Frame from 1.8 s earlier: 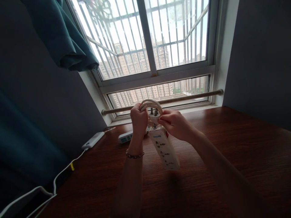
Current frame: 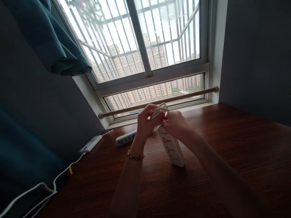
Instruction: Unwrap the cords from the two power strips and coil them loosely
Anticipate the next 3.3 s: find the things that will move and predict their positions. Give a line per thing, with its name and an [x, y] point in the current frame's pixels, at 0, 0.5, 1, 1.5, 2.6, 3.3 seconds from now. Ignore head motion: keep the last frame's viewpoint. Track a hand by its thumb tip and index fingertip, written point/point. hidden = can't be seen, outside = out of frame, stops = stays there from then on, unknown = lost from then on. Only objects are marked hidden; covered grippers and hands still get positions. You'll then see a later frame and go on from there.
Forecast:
white power strip with cord: [172, 147] [162, 153] [162, 147] [167, 159] [127, 162] [114, 163]
left hand: [163, 114]/[158, 110] [149, 106]/[144, 111] [153, 107]/[148, 108] [163, 122]/[156, 102] [139, 157]/[140, 147] [121, 164]/[125, 151]
right hand: [163, 120]/[163, 123] [157, 119]/[156, 121] [155, 111]/[159, 111] [166, 108]/[166, 87] [166, 115]/[166, 115] [167, 126]/[168, 127]

